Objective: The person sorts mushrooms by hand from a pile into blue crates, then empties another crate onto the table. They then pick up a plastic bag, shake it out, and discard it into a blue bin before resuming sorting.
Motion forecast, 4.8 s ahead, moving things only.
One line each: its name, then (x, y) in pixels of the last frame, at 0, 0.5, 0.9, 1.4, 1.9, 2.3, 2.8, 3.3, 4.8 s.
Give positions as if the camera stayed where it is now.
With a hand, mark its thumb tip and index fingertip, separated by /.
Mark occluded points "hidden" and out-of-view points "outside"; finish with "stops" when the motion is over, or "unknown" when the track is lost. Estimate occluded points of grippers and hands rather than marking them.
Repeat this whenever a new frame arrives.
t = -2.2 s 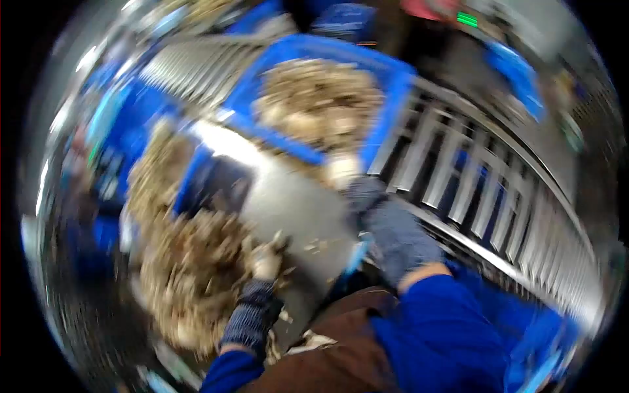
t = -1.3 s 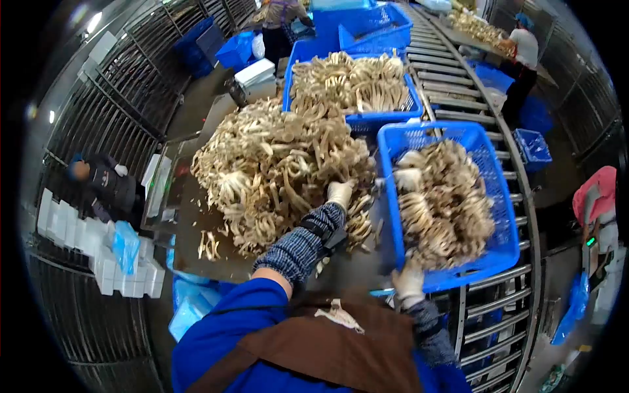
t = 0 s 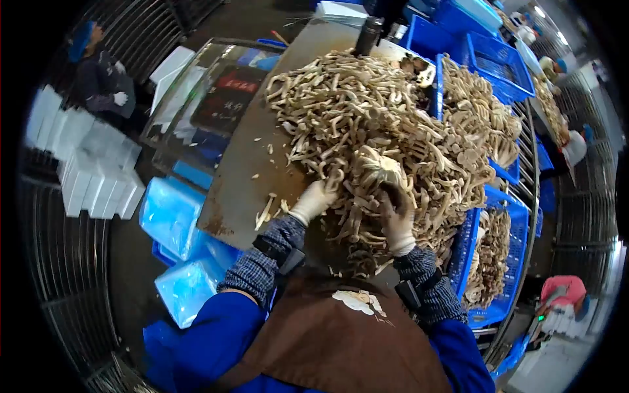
large mushroom cluster with pale base: (378, 169) (374, 180) (374, 180) (374, 180) (374, 180) (374, 180) (378, 166) (355, 188) (313, 251)
left hand: (338, 194)/(334, 190) (367, 164)/(375, 135) (366, 176)/(365, 157) (349, 165)/(333, 151) (301, 215)/(305, 208) (288, 196)/(294, 191) (313, 196)/(306, 178) (344, 203)/(338, 182) (320, 197)/(324, 183)
right hand: (382, 201)/(388, 187) (416, 188)/(422, 172) (412, 202)/(414, 190) (323, 245)/(319, 235) (324, 214)/(315, 209) (313, 198)/(312, 192) (356, 197)/(354, 168) (366, 211)/(386, 185) (334, 194)/(333, 182)

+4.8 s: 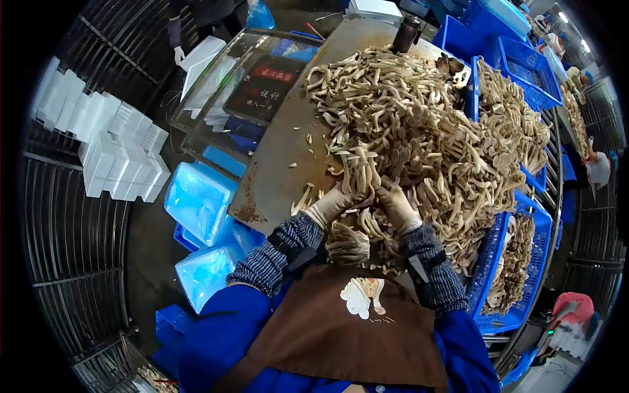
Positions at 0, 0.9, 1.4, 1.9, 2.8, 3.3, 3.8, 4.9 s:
handful of long-stemmed mushrooms: (360, 175) (331, 155) (357, 167) (357, 175) hidden hidden hidden hidden
left hand: (366, 188)/(370, 175) (341, 176)/(344, 166) (350, 186)/(347, 170) (346, 192)/(346, 185) (330, 181)/(331, 175) (364, 176)/(367, 162) (360, 174)/(361, 170) (358, 186)/(360, 163)
right hand: (374, 187)/(373, 175) (371, 186)/(373, 172) (368, 184)/(369, 174) (368, 183)/(368, 175) (381, 166)/(388, 168) (360, 180)/(363, 169) (384, 172)/(380, 166) (365, 174)/(370, 161)

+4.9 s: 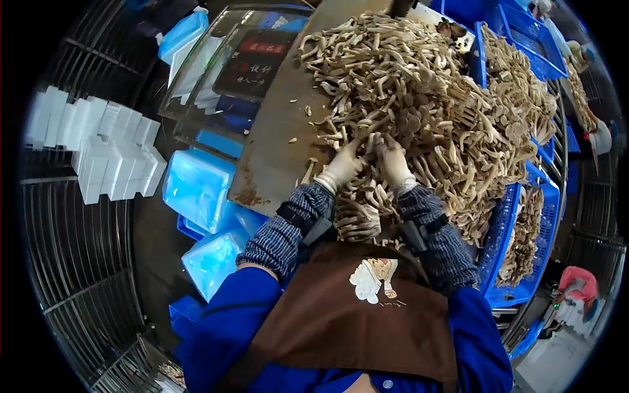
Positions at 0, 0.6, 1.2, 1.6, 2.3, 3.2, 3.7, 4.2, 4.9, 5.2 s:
large mushroom cluster with pale base: (358, 220) (358, 220) (369, 203) hidden hidden hidden hidden hidden hidden hidden
left hand: (366, 159)/(367, 134) (361, 198)/(354, 168) (368, 213)/(362, 185) (362, 160)/(357, 137) (362, 150)/(353, 145) (359, 145)/(348, 126) (338, 135)/(338, 122) (364, 176)/(365, 159) (358, 185)/(359, 168) (360, 200)/(361, 178)
right hand: (373, 146)/(377, 131) (375, 195)/(381, 179) (395, 164)/(409, 145) (387, 155)/(380, 151) (376, 160)/(374, 159) (392, 146)/(401, 139) (349, 220)/(347, 192) (379, 168)/(382, 151) (394, 154)/(405, 141) (388, 169)/(400, 148)

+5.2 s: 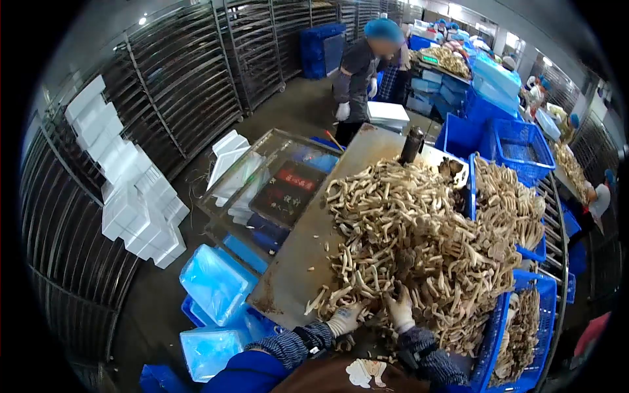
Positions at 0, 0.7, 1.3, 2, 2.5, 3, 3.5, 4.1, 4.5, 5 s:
left hand: (360, 320)/(362, 303) (371, 294)/(370, 279) (330, 266)/(333, 263) (358, 283)/(355, 277) (352, 274)/(347, 276) (354, 275)/(354, 270) (367, 281)/(361, 266) (367, 299)/(367, 283) (370, 299)/(371, 286) (374, 289)/(367, 275)
right hand: (385, 296)/(396, 280) (381, 290)/(384, 279) (364, 292)/(376, 284) (377, 288)/(383, 278) (376, 283)/(376, 280) (360, 286)/(363, 274) (408, 283)/(412, 273) (451, 331)/(456, 324) (485, 353)/(496, 358) (438, 328)/(446, 317)

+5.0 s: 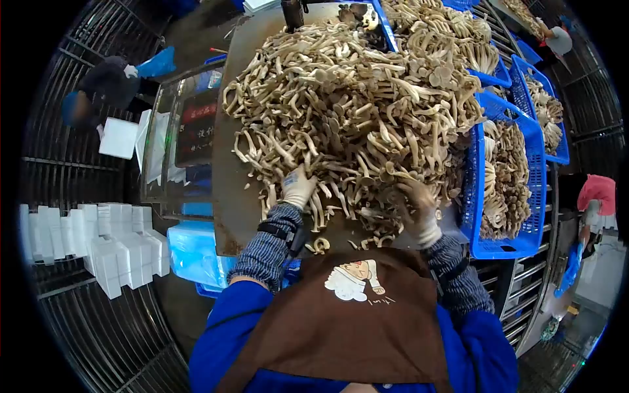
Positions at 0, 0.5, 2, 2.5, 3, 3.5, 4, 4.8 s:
left hand: (315, 174)/(301, 162) (337, 150)/(336, 147) (318, 156)/(335, 148) (304, 171)/(312, 169) (302, 182)/(306, 177) (306, 190)/(299, 174) (313, 249)/(320, 230) (286, 246)/(292, 239)
right hand: (401, 196)/(404, 180) (364, 122)/(360, 98) (330, 154)/(338, 139) (320, 165)/(323, 149) (330, 185)/(320, 173) (304, 162)/(309, 153) (340, 150)/(330, 137) (356, 187)/(339, 173)

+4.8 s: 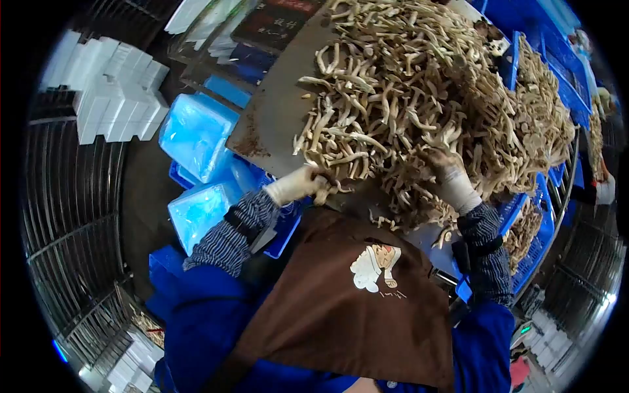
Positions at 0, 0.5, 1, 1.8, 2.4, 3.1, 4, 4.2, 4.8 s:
left hand: (323, 180)/(332, 177) (365, 183)/(359, 156) (417, 161)/(415, 142) (381, 139)/(380, 127) (374, 134)/(373, 131) (360, 130)/(364, 129) (356, 138)/(352, 126) (354, 127)/(347, 112) (415, 140)/(412, 117)
right hand: (428, 172)/(423, 149) (427, 151)/(438, 130) (432, 141)/(427, 129) (405, 143)/(403, 129) (404, 136)/(396, 135) (399, 141)/(392, 134) (397, 146)/(410, 136) (438, 126)/(464, 123) (420, 152)/(428, 132)

